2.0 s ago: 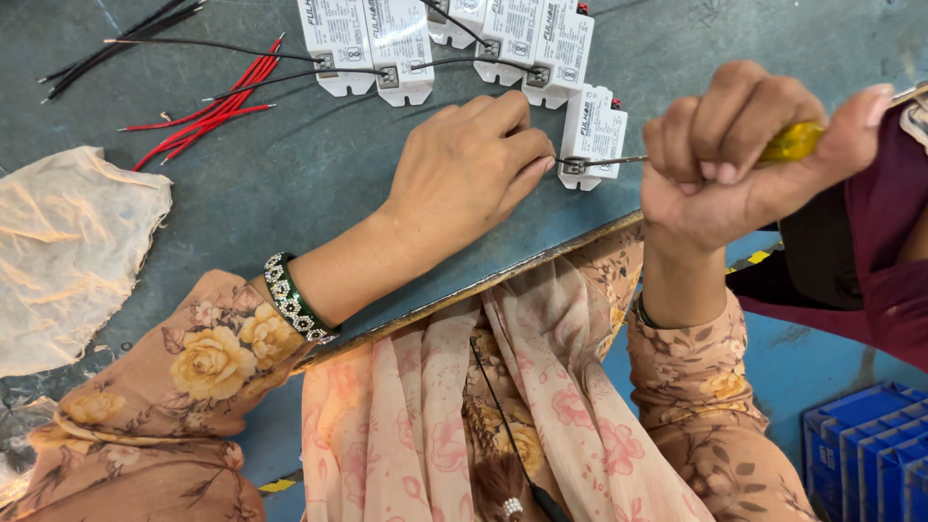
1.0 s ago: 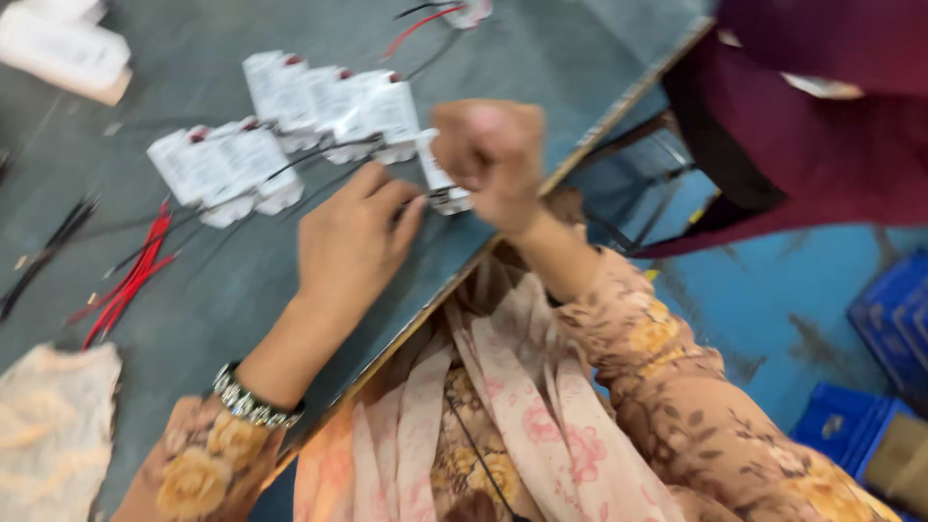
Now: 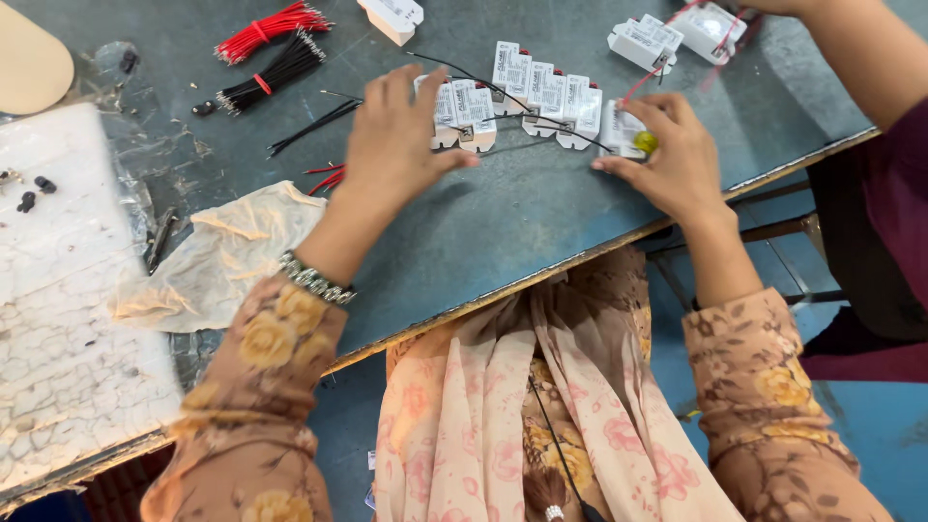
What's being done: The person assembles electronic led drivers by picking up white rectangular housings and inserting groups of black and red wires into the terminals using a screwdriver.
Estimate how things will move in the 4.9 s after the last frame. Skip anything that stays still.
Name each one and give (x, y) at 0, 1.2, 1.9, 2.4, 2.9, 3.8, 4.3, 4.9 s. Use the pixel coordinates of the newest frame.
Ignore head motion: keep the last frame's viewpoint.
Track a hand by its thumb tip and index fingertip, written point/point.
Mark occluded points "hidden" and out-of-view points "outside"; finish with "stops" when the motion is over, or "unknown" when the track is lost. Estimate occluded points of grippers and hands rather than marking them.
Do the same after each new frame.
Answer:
yellow-handled screwdriver: (645, 142) (600, 118) (575, 129) (598, 170) (622, 216) (582, 179) (559, 157) (565, 145)
white LED driver: (439, 113) (425, 74) (419, 79) (417, 112) stops
white LED driver: (474, 115) (468, 107) (471, 116) (448, 113) stops
white LED driver: (512, 78) (500, 102) (497, 116) (487, 113) stops
white LED driver: (545, 99) (533, 110) (523, 120) stops
white LED driver: (580, 112) (563, 111) (548, 125) (560, 135) stops
white LED driver: (622, 130) (586, 117) (571, 132) (596, 130) stops
banded bundle of red wires: (270, 32) (270, 32) (270, 32) hidden hidden (525, 156) (495, 131) (462, 158)
left hand: (475, 169)/(441, 73) (487, 160)/(499, 67) (491, 172)/(509, 77) unknown
right hand: (593, 166)/(623, 104) (551, 155)/(574, 79) (529, 161)/(550, 94) (663, 148)/(645, 155) (578, 196)/(588, 205) (514, 174)/(506, 176) (515, 145)/(511, 153) (518, 130)/(513, 132)

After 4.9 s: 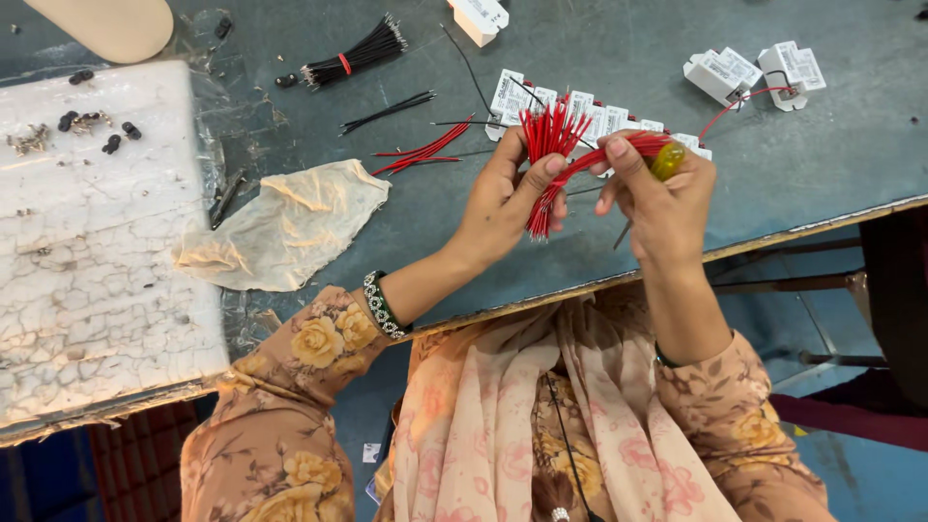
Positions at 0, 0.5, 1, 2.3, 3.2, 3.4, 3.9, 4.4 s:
yellow-handled screwdriver: (663, 165) (829, 190) (692, 189) hidden (620, 233) (617, 230) (621, 233) (737, 260)
banded bundle of red wires: (548, 160) outside (360, 38) stops
loose bunch of red wires: (423, 151) (423, 151) (423, 151) (472, 135) (544, 158) (564, 160) (574, 192) (585, 168)
thin bunch of red wires: (624, 148) (779, 157) (630, 195) hidden hidden hidden hidden hidden
left hand: (555, 161)/(558, 148) outside (500, 60)/(514, 58) (437, 141)/(441, 128) (555, 165)/(564, 168) (585, 174)/(591, 177) (601, 179)/(604, 185) (619, 194)/(600, 200)
right hand: (618, 142)/(609, 144) (817, 141)/(803, 148) (643, 183)/(636, 184) (632, 231)/(610, 235) (632, 206)/(570, 168) (636, 204)/(589, 173) (637, 201)/(594, 175) (734, 214)/(704, 198)

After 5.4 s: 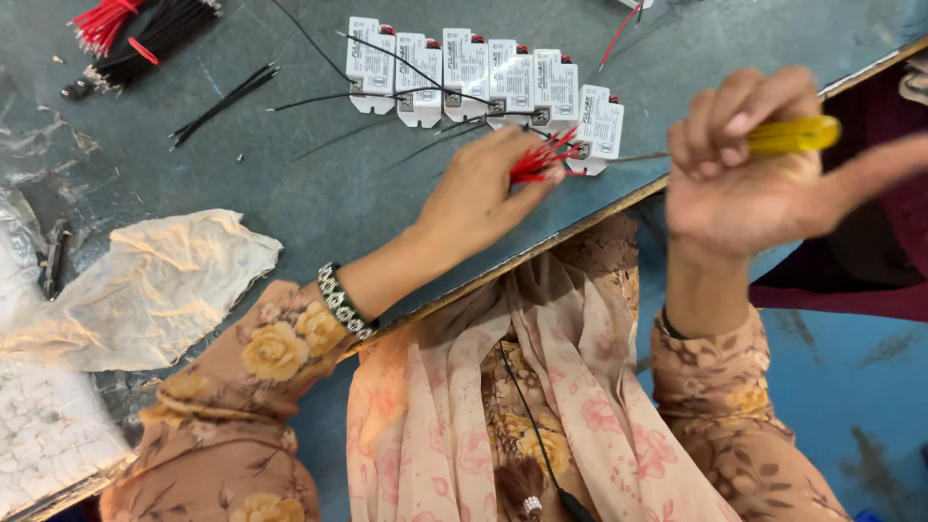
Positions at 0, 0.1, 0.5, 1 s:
yellow-handled screwdriver: (768, 139) (750, 140) (747, 144) (725, 148)
right hand: (917, 156)/(748, 165) (862, 121)/(723, 171) (819, 100)/(723, 178) (787, 107)/(699, 178)

